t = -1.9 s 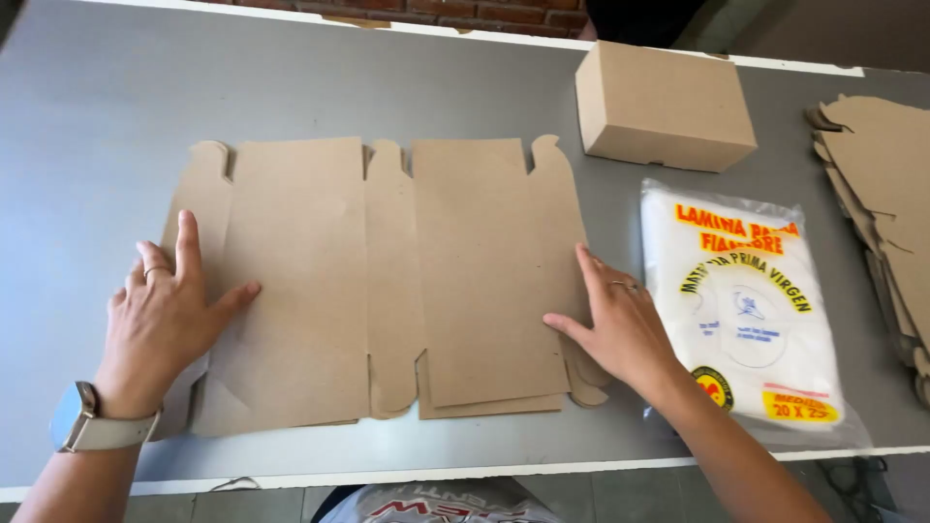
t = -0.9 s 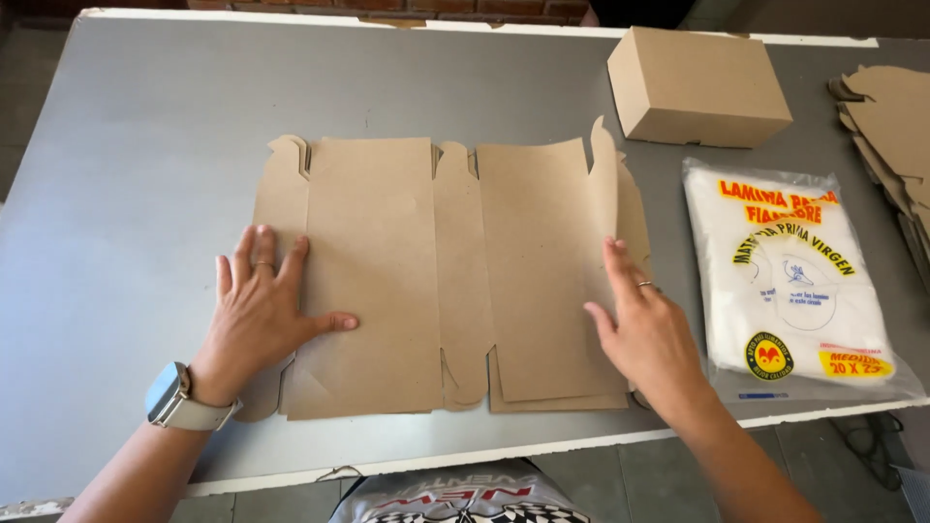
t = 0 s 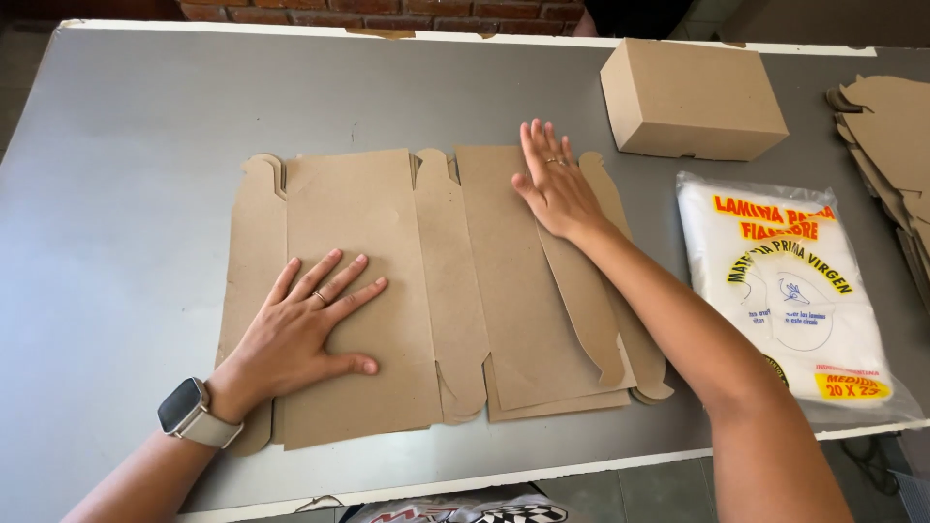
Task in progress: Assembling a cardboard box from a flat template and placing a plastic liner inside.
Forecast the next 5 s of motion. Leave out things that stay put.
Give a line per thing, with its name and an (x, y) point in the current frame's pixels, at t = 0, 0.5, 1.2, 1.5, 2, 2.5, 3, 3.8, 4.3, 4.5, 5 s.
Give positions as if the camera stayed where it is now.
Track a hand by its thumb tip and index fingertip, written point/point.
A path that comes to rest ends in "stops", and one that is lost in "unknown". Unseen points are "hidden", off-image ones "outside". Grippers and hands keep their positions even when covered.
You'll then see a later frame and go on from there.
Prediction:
flat brown cardboard box template: (448, 282) (450, 283) (454, 286) (451, 288) (425, 287) (423, 294) (419, 288) (421, 295) (431, 308) (467, 313) (497, 288)
left hand: (381, 377)/(381, 288) (386, 378)/(390, 288) (385, 350)/(344, 250) (386, 350)/(344, 252) (358, 329)/(342, 269) (274, 270)/(302, 244) (339, 319)/(309, 247) (345, 320)/(311, 249) (314, 239)/(299, 168) (397, 217)/(405, 127) (542, 342)/(558, 267)
right hand: (510, 173)/(521, 127) (526, 302)/(526, 229) (578, 251)/(590, 213) (556, 263)/(574, 162) (416, 266)/(464, 194) (420, 281)/(409, 228) (384, 216)/(385, 162) (390, 312)/(356, 245) (549, 310)/(487, 221) (607, 255)/(549, 174) (679, 204)/(737, 127)

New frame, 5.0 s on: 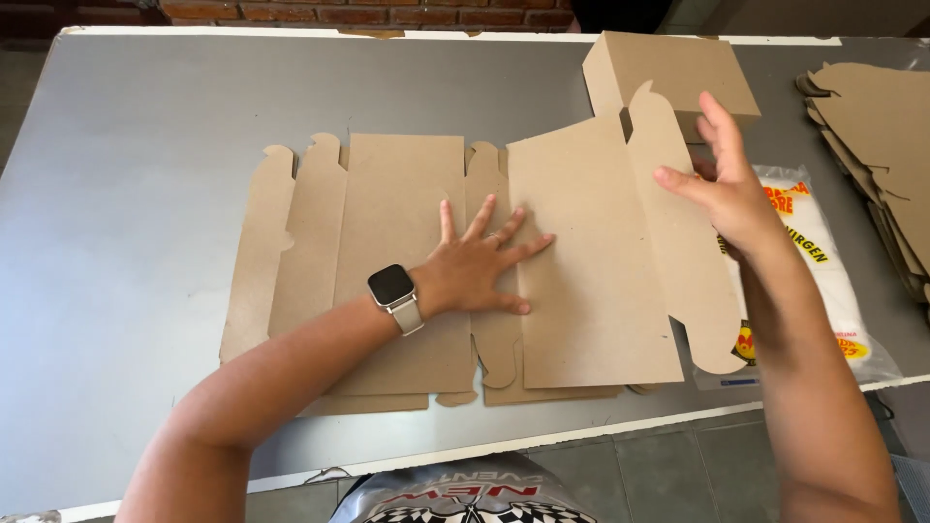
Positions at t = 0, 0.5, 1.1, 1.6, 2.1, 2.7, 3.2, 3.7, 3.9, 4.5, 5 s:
flat brown cardboard box template: (491, 261) (484, 256) (477, 250) (482, 251) (479, 250) (479, 253) (480, 250) (479, 247) (443, 236) (415, 242) (431, 237)
left hand: (536, 310)/(549, 239) (352, 244)/(312, 173) (420, 285)/(384, 179) (390, 186)/(351, 152) (401, 222)/(359, 174) (408, 169)/(353, 125) (388, 302)/(351, 220) (275, 262)/(288, 279) (210, 241)/(229, 244) (408, 248)/(343, 152) (437, 283)/(420, 196)
right hand: (658, 171)/(709, 96) (478, 301)/(448, 246) (470, 303)/(436, 271) (471, 304)/(438, 271) (467, 305)/(436, 269) (468, 308)/(436, 274) (468, 308)/(436, 270) (622, 233)/(650, 169) (612, 219)/(638, 147) (520, 285)/(524, 219) (540, 240)/(527, 215)

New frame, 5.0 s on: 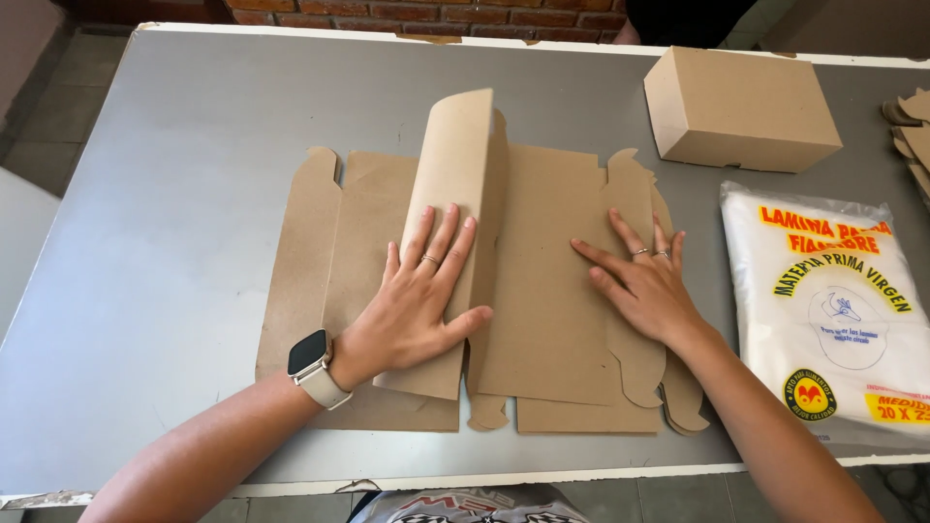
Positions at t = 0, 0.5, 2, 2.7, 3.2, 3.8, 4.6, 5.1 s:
flat brown cardboard box template: (480, 261) (496, 263) (510, 271) (518, 265) (520, 261) (507, 264) (512, 261) (503, 263)
left hand: (485, 314)/(474, 222) (515, 298)/(509, 226) (530, 282)/(505, 242) (473, 426)/(506, 312) (497, 358)/(530, 310) (500, 256)/(466, 193) (515, 321)/(495, 237) (503, 135)/(476, 88)
right hand: (590, 271)/(577, 242) (596, 268)/(579, 240) (560, 302)/(550, 253) (560, 294)/(561, 255) (610, 250)/(580, 231) (555, 301)/(544, 261) (555, 303)/(545, 253) (556, 296)/(545, 245)

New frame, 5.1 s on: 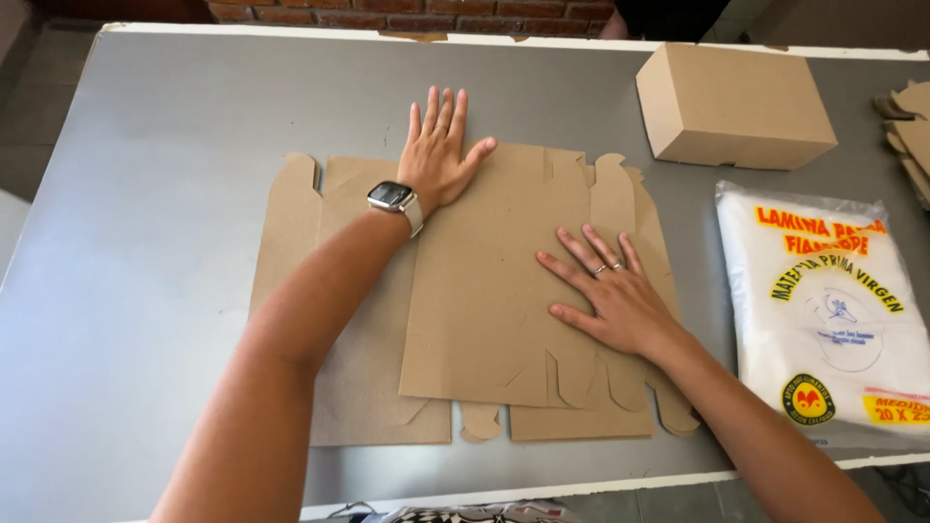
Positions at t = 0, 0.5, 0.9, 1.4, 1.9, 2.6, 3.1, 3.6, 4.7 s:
flat brown cardboard box template: (497, 273) (502, 275) (503, 281) (488, 285) (437, 272) (440, 248) (453, 261) stops
left hand: (493, 141)/(464, 91) (522, 418)/(524, 294) (524, 408)/(520, 320) (404, 314)/(507, 331) (263, 361)/(167, 301) (342, 332)/(340, 286) (382, 317)/(357, 290) (399, 340)/(434, 317) (425, 331)/(436, 273)
right hand: (552, 307)/(540, 254) (548, 312)/(540, 258) (588, 308)/(589, 220) (554, 331)/(577, 231) (577, 320)/(568, 239) (575, 317)/(552, 275) (553, 414)/(519, 323) (503, 312)/(466, 284) (462, 352)/(430, 299)

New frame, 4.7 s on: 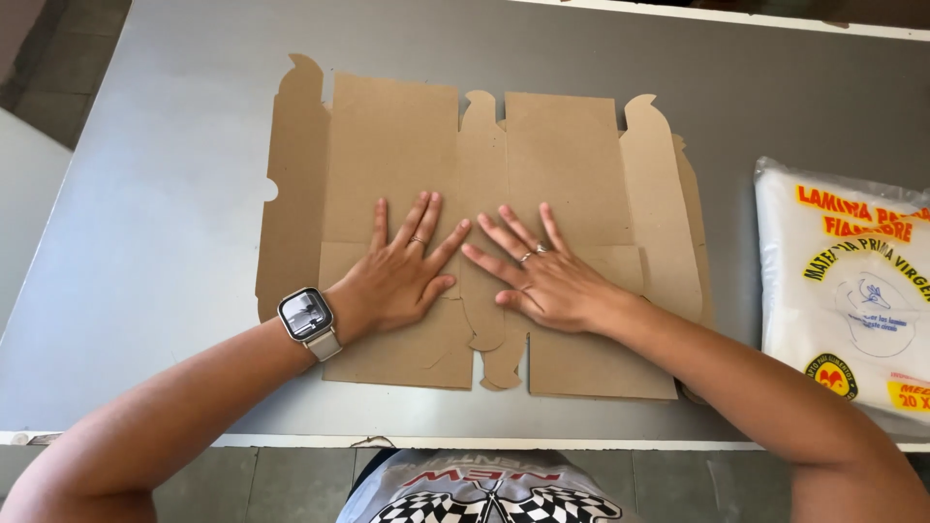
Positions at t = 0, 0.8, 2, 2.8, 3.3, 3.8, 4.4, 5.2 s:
left hand: (454, 280)/(469, 224) (444, 292)/(439, 208) (408, 161)/(408, 125) (439, 153)/(388, 114) (496, 171)/(444, 114) stops
right hand: (491, 301)/(462, 248) (451, 307)/(409, 272) (450, 316)/(407, 277) (450, 290)/(414, 265) (524, 125)/(549, 83) (504, 204)/(513, 144) (527, 194)/(519, 147) (639, 146)/(626, 110)

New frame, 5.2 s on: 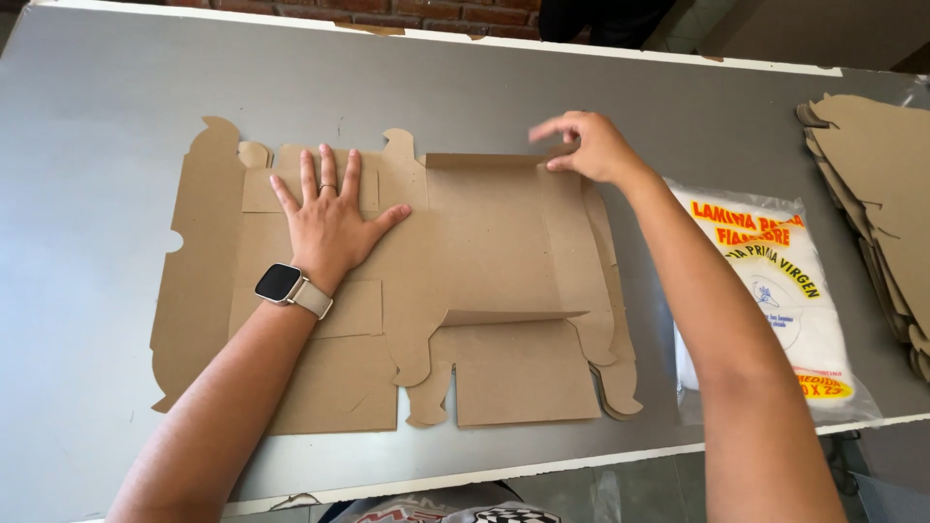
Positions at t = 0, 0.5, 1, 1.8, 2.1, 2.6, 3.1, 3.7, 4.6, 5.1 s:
left hand: (409, 206)/(356, 153) (410, 200)/(356, 149) (411, 200)/(357, 149) (411, 201)/(355, 151) (407, 199)/(357, 146) (411, 206)/(364, 153) (374, 200)/(335, 154) (376, 200)/(339, 156) (381, 200)/(342, 154) (379, 201)/(356, 159)
right hand: (550, 169)/(535, 137) (554, 198)/(554, 158) (619, 301)/(586, 283) (569, 315)/(568, 249) (577, 303)/(578, 235) (548, 236)/(537, 181) (394, 194)/(374, 99) (395, 219)/(363, 171) (397, 338)/(374, 328) (396, 321)/(357, 298)

